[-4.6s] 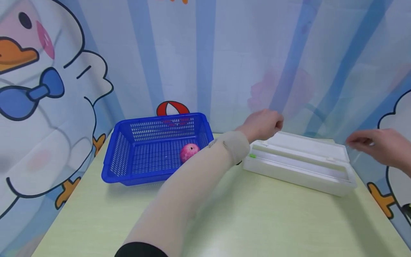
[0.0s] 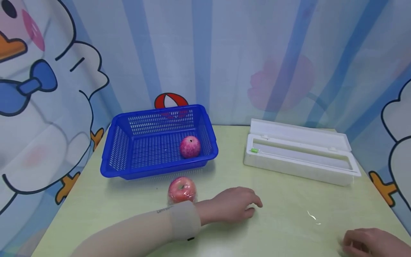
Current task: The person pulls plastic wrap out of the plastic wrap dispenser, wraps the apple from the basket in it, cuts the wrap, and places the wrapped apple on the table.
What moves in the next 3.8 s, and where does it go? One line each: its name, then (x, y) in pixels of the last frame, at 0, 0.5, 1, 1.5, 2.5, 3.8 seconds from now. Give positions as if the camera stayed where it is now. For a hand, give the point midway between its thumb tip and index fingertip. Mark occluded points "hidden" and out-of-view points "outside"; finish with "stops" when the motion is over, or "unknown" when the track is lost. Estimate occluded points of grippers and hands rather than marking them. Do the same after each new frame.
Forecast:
clear plastic wrap sheet: (302, 210) (297, 205) (293, 204) (294, 205) (297, 205) (301, 206)
left hand: (252, 203) (262, 192) (261, 193) (259, 194) (260, 193) (255, 202)
right hand: (331, 241) (311, 203) (300, 196) (300, 198) (308, 212) (314, 232)

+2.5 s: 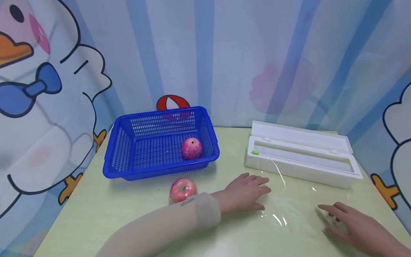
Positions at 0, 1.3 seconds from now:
left hand: (261, 194) (256, 203)
right hand: (309, 214) (316, 235)

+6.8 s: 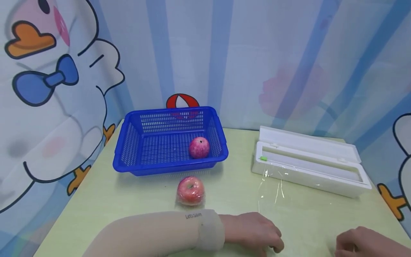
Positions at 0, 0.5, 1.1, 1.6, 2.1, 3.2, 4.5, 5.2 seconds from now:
mottled pink apple: (199, 148) (199, 148) (199, 148) (199, 148) (199, 148) (202, 147) (200, 135) (228, 150)
left hand: (261, 242) (258, 227) (243, 186) (219, 151) (203, 139) (202, 145) (200, 134) (225, 147)

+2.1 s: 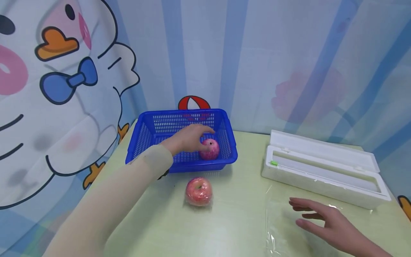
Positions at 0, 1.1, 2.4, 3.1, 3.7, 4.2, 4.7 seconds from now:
mottled pink apple: (209, 149) (211, 149) (209, 136) (236, 152) (259, 171) (267, 176) (288, 183)
left hand: (212, 140) (211, 147) (210, 136) (235, 150) (255, 168) (264, 172) (278, 178)
right hand: (286, 202) (282, 206) (269, 189) (256, 163) (259, 162) (264, 166) (286, 173)

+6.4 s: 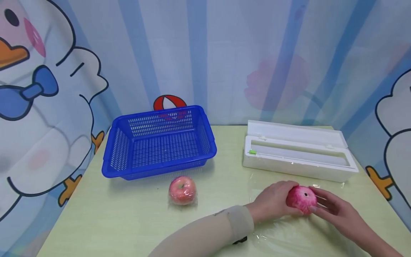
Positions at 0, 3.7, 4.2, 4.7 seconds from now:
clear plastic wrap sheet: (301, 216) (298, 205) (299, 200) (296, 196)
left hand: (294, 194) (265, 221) (265, 197) (259, 180)
right hand: (300, 191) (312, 249) (321, 217) (319, 194)

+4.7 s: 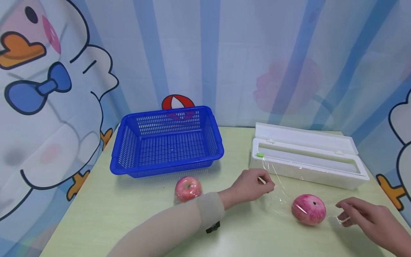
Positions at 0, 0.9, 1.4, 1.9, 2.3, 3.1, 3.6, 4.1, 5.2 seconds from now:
mottled pink apple: (309, 209) (311, 209) (311, 206) (312, 207) (313, 205) (309, 203) (310, 197) (311, 194) (314, 182)
clear plastic wrap sheet: (307, 201) (310, 201) (310, 200) (311, 200) (312, 199) (309, 194) (310, 190) (312, 187) (317, 181)
left hand: (266, 183) (294, 200) (300, 205) (302, 205) (304, 201) (301, 198) (300, 192) (302, 189) (303, 179)
right hand: (327, 201) (319, 199) (319, 197) (314, 199) (310, 204) (304, 198) (306, 191) (306, 189) (308, 177)

